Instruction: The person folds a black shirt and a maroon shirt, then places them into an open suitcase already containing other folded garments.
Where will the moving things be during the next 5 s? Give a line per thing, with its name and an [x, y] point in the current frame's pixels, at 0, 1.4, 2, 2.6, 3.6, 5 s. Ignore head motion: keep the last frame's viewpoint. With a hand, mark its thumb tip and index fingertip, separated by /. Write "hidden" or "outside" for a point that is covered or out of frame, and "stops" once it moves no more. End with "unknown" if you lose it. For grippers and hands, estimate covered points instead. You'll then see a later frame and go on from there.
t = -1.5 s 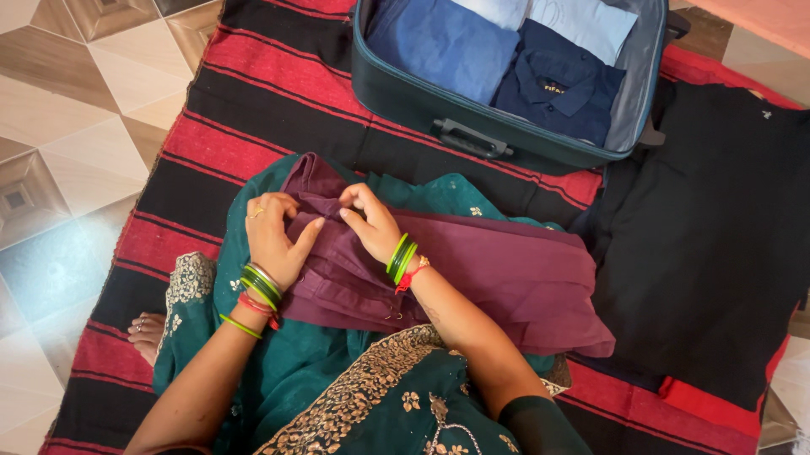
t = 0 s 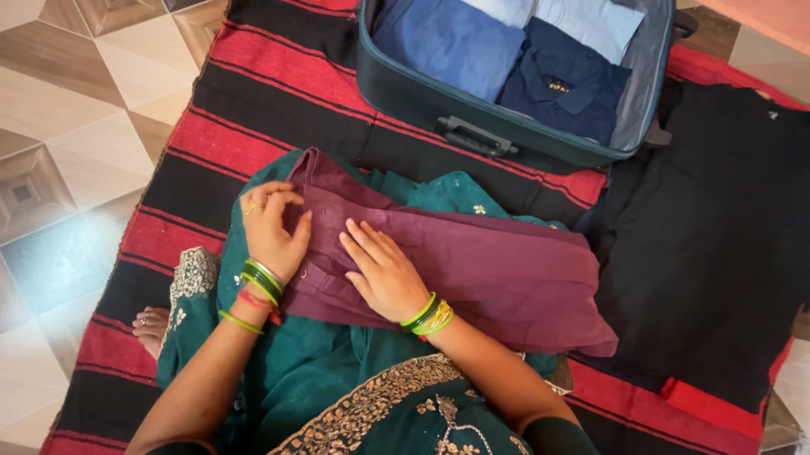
left hand: [307, 214]/[300, 200] [299, 290]/[302, 260] [310, 274]/[310, 263] [301, 260]/[318, 259] [309, 272]/[316, 266] [309, 272]/[316, 266]
right hand: [349, 276]/[343, 235] [341, 281]/[331, 257] [325, 284]/[325, 257] [321, 285]/[316, 273] [323, 284]/[326, 274] [324, 286]/[326, 275]

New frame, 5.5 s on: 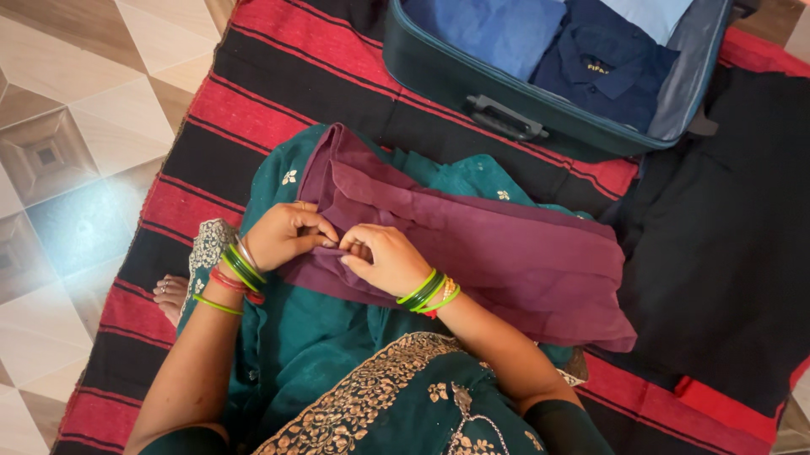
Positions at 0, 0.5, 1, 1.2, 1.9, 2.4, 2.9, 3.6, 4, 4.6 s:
left hand: [325, 241]/[333, 240] [323, 239]/[333, 235] [328, 260]/[330, 238] [334, 254]/[331, 237] [328, 257]/[329, 241] [328, 254]/[334, 236] [330, 255]/[334, 241] [334, 251]/[337, 239] [326, 250]/[330, 240] [327, 253]/[329, 243]

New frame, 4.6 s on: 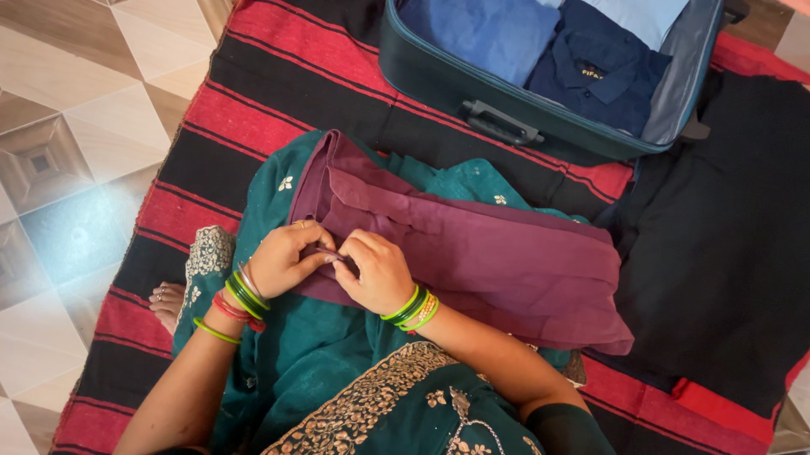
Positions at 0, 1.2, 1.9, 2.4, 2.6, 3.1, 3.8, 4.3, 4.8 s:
maroon button-up shirt: [458, 258] [462, 260] [458, 261] [458, 260] [458, 260] [457, 260] [468, 255] [474, 206] [477, 205]
left hand: [327, 259]/[329, 249] [321, 275]/[321, 271] [325, 252]/[323, 224] [328, 293]/[357, 235] [339, 275]/[350, 235] [401, 284]/[434, 243] [343, 200]/[365, 187] [363, 57]/[360, 33] [364, 231]/[365, 191]
right hand: [337, 262]/[345, 258] [362, 308]/[364, 278] [507, 335]/[513, 304] [547, 350]/[555, 297] [569, 342]/[565, 301] [599, 296]/[599, 276] [619, 294]/[626, 291] [690, 162]/[712, 147] [561, 274]/[579, 252]

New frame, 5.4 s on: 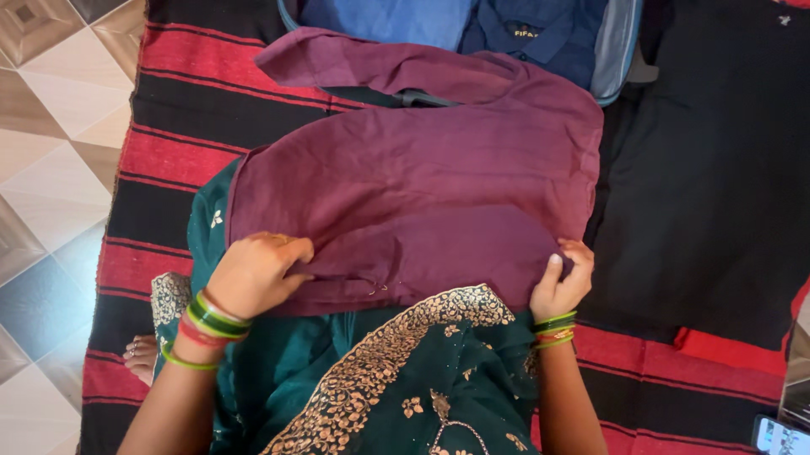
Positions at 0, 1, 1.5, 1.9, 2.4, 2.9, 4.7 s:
maroon button-up shirt: [424, 193] [420, 202] [418, 202] [416, 193] [397, 189] [408, 202] [480, 27]
left hand: [308, 279]/[301, 261] [277, 346]/[307, 319] [297, 277]/[304, 228] [461, 331]/[481, 239] [394, 261]/[395, 258] [439, 397]/[474, 376] outside
right hand: [556, 257]/[564, 251] [586, 257]/[603, 242] [581, 271]/[591, 262] [471, 291]/[479, 291] [507, 255]/[515, 249] [470, 235]/[471, 224] [613, 53]/[627, 26]

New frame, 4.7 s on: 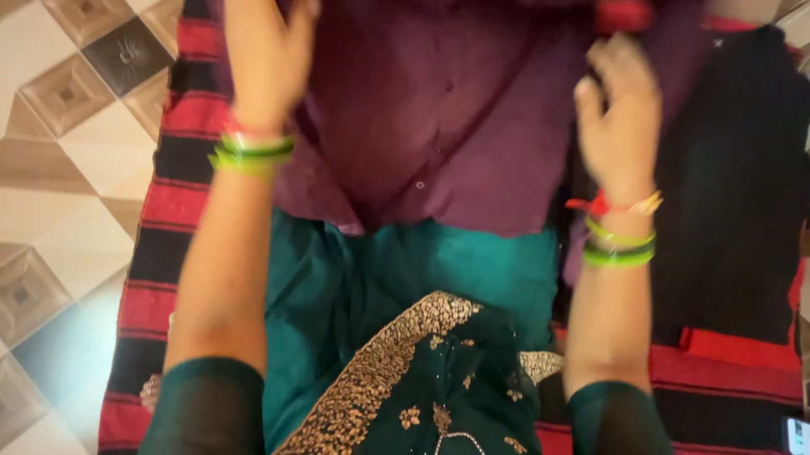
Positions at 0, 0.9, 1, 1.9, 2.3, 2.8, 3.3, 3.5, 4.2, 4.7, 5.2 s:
maroon button-up shirt: [443, 76] [433, 59] [433, 60] [433, 156] [425, 179] [425, 172] [420, 171] stops
left hand: [302, 7]/outside [333, 144]/[314, 135] [338, 145]/[319, 136] [276, 282]/[278, 249] [274, 321]/[277, 289] [408, 260]/[403, 241] [413, 265]/[408, 260] stops
right hand: [585, 93]/[595, 65] [500, 179]/[501, 163] [504, 177]/[504, 157] [580, 291]/[593, 268] [547, 325]/[554, 301] [434, 276]/[432, 257] [433, 268]/[430, 258] [421, 273]/[425, 264] [418, 272]/[428, 273] [423, 272]/[428, 272] [425, 271]/[429, 268]

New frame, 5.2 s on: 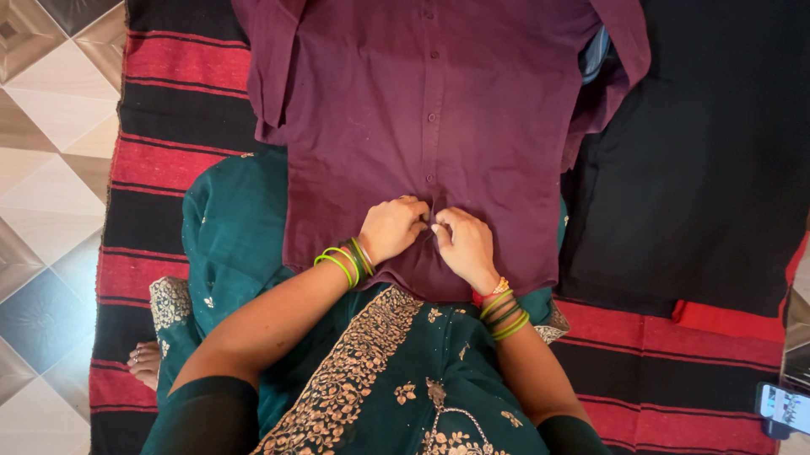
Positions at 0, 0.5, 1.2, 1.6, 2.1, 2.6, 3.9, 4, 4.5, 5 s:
left hand: [422, 224]/[422, 218] [424, 226]/[422, 219] [424, 227]/[417, 217] [425, 219]/[420, 214] [304, 211]/[282, 183] [279, 244]/[289, 231] [416, 181]/[415, 166] [418, 182]/[416, 172] [419, 179]/[417, 177] [418, 185]/[415, 179]
right hand: [435, 227]/[439, 223] [434, 224]/[437, 221] [432, 226]/[437, 225] [432, 223]/[439, 221] [508, 237]/[523, 221] [558, 257]/[558, 246] [436, 177]/[434, 170] [434, 178]/[432, 171] [426, 189]/[429, 181] [428, 187]/[431, 184]

